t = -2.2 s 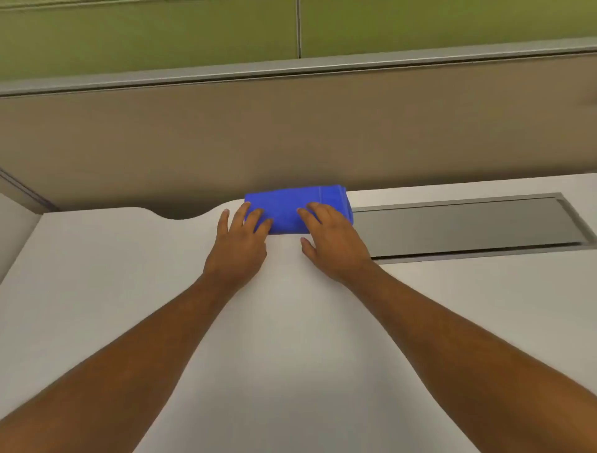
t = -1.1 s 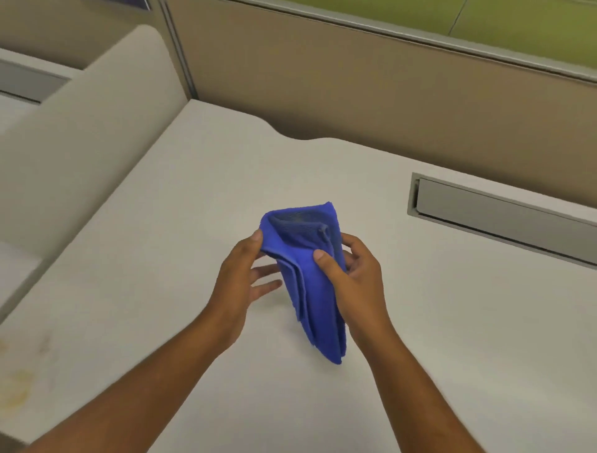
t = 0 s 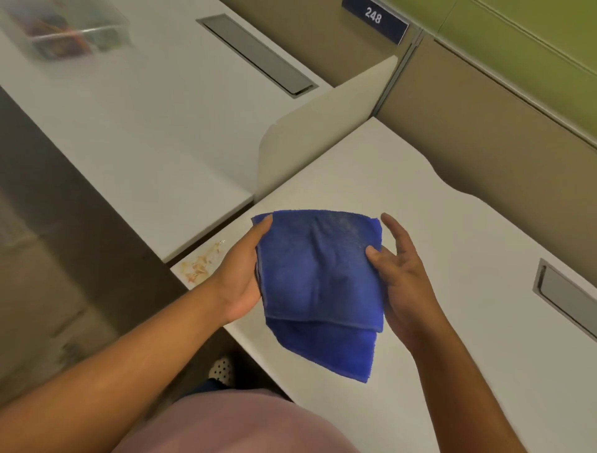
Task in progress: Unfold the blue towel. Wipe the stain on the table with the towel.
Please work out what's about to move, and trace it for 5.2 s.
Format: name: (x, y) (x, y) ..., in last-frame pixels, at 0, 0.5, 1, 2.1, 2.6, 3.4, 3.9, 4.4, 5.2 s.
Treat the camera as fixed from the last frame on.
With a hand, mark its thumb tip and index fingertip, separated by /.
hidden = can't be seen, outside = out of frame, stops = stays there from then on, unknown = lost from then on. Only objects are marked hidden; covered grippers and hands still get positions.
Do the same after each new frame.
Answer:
blue towel: (321, 288) (312, 254) (326, 229) (279, 176) (257, 251) (258, 315) (254, 297) (267, 252) (255, 300)
left hand: (270, 218)/(294, 221) (268, 204)/(291, 205) (280, 176)/(294, 178) (235, 157)/(244, 143) (216, 288)/(228, 277) (226, 378)/(200, 357) (260, 362)/(257, 351) (266, 363)/(269, 351) (344, 403)/(326, 353)
right hand: (366, 247)/(378, 215) (370, 232)/(368, 219) (406, 239)/(410, 238) (336, 200)/(329, 189) (306, 288)/(302, 279) (260, 339)/(264, 306) (228, 309)/(225, 274) (241, 262)/(242, 230) (240, 340)/(227, 294)

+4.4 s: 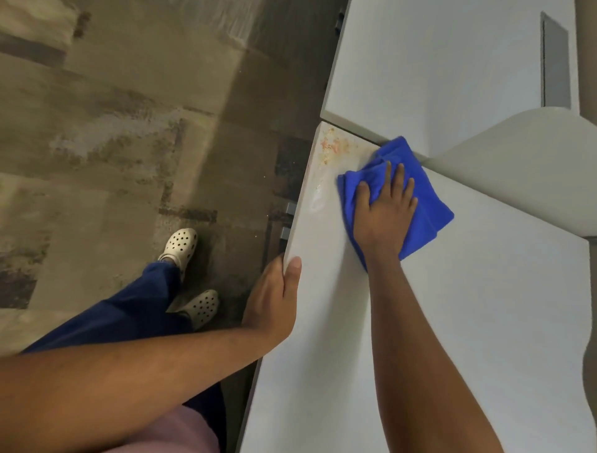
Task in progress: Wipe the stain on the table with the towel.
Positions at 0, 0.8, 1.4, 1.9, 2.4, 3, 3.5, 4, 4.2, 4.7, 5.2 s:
blue towel: (394, 201) (349, 212) (342, 203) (375, 178) (338, 167) (375, 167) (339, 190) (352, 152) (382, 161) (345, 192) (343, 158)
left hand: (294, 261)/(299, 262) (301, 368)/(332, 322) (294, 357)/(328, 325) (290, 356)/(324, 326) (289, 355)/(322, 325) (292, 355)/(325, 326) (294, 356)/(322, 325) (293, 354)/(322, 325) (291, 354)/(321, 326) (289, 355)/(318, 327) (294, 353)/(319, 327)
right hand: (366, 182)/(396, 165) (300, 223)/(331, 186) (308, 205)/(324, 174) (343, 166)/(368, 140) (303, 170)/(316, 134) (348, 145)/(363, 137) (309, 191)/(323, 156) (331, 131)/(333, 136) (366, 138)/(368, 161) (314, 197)/(331, 166) (313, 152)/(325, 123)

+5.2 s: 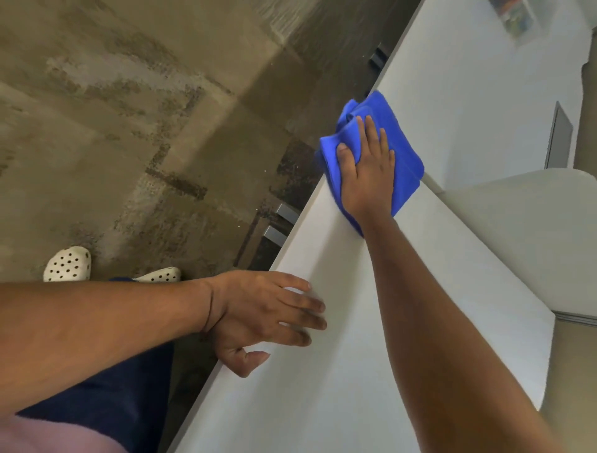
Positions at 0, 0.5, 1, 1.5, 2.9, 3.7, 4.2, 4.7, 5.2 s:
blue towel: (371, 161) (403, 198) (347, 223) (370, 161) (358, 182) (347, 169) (354, 145) (331, 191) (347, 145)
left hand: (270, 347)/(301, 327) (281, 307)/(264, 259) (279, 305)/(270, 257) (282, 307)/(272, 257) (278, 302)/(265, 253) (282, 304)/(270, 252) (282, 310)/(280, 257) (286, 323)/(292, 274) (290, 323)/(293, 274)
right hand: (345, 144)/(363, 122) (377, 170)/(403, 160) (313, 218)/(335, 189) (347, 144)/(369, 127) (319, 169)/(370, 145) (313, 183)/(323, 168) (325, 137)/(345, 150) (302, 205)/(303, 204) (329, 134)/(337, 148)

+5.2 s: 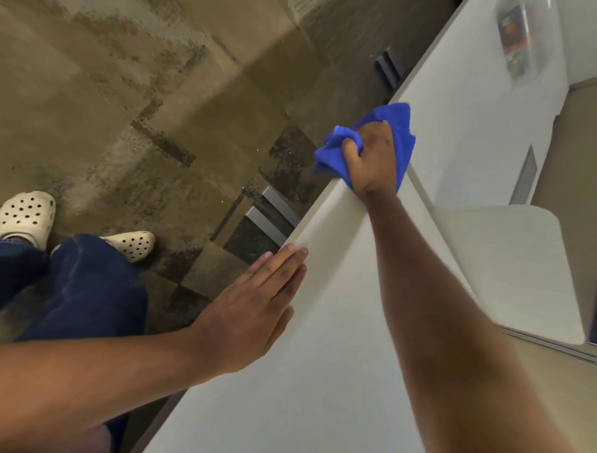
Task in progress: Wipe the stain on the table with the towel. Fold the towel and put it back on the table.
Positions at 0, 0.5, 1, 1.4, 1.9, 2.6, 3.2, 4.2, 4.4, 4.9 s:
blue towel: (368, 149) (352, 168) (372, 163) (375, 156) (358, 171) (373, 164) (366, 170) (363, 244) (354, 245) (359, 246)
left hand: (292, 306)/(301, 261) (292, 303)/(300, 261) (295, 307)/(303, 262) (294, 306)/(302, 261) (293, 306)/(300, 261) (296, 306)/(304, 263) (281, 346)/(300, 331) (276, 229)/(308, 230) (282, 226)/(309, 227) (309, 220)/(313, 219)
right hand: (353, 135)/(357, 150) (331, 161)/(341, 175) (346, 153)/(376, 130) (361, 143)/(381, 121) (323, 176)/(332, 173) (366, 155)/(388, 140) (346, 160)/(368, 137) (333, 271)/(350, 255) (301, 312)/(314, 292) (330, 313)/(332, 288)

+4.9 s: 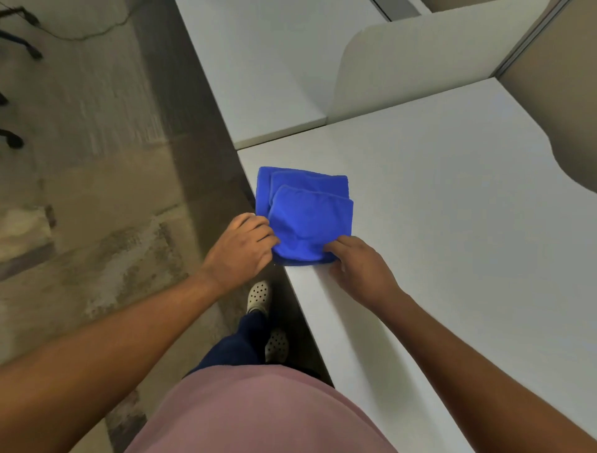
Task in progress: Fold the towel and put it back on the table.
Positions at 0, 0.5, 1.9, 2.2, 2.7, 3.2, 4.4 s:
blue towel: (305, 216) (320, 192) (318, 215) (316, 217) (369, 218) (502, 257) outside
left hand: (268, 246)/(272, 240) (290, 218)/(303, 186) (287, 225)/(293, 221) (312, 193)/(318, 180) (358, 198)/(361, 198) (492, 206)/(492, 215) outside
right hand: (340, 262)/(326, 250) (367, 182)/(350, 174) (350, 254)/(342, 242) (347, 216)/(356, 197) (401, 230)/(404, 230) (548, 284)/(534, 282) outside

